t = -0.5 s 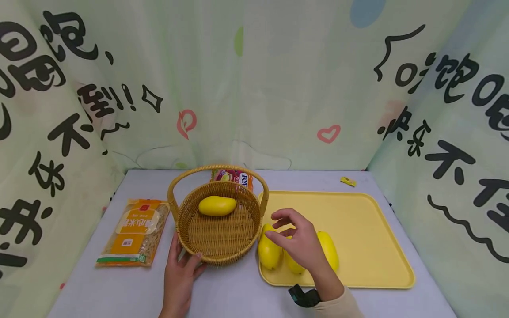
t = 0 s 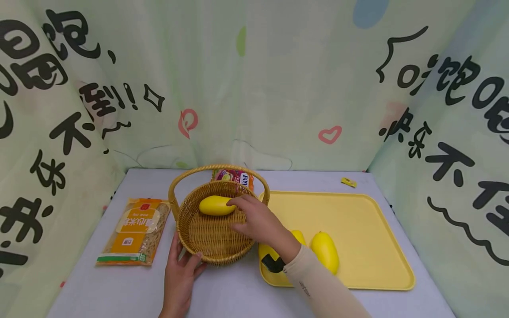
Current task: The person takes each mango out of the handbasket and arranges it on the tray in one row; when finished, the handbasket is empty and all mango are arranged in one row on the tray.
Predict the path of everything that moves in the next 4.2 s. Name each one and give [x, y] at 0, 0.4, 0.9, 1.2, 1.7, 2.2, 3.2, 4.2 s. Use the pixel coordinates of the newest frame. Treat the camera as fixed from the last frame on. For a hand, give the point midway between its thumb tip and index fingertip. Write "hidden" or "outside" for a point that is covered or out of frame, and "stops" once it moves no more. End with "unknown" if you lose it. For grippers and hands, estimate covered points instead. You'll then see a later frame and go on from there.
yellow mango: [217, 206] [217, 206] [217, 206] [215, 208] [216, 213] [219, 219] [223, 219] [226, 216]
right hand: [236, 215] [224, 215] [218, 216] [219, 217] [218, 214] [219, 220] [219, 213] [225, 206]

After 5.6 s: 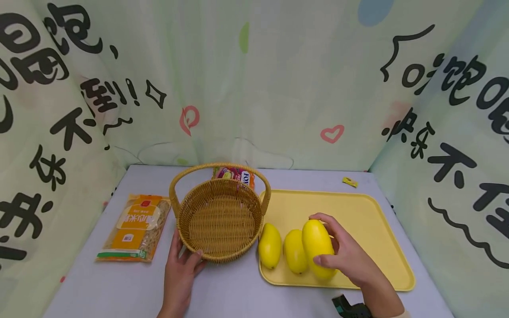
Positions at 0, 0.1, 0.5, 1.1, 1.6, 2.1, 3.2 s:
yellow mango: [319, 249] [327, 252] [356, 256] [360, 255] [355, 254] [351, 255] [351, 256]
right hand: [316, 235] [325, 236] [351, 239] [356, 239] [350, 238] [348, 238] [356, 236]

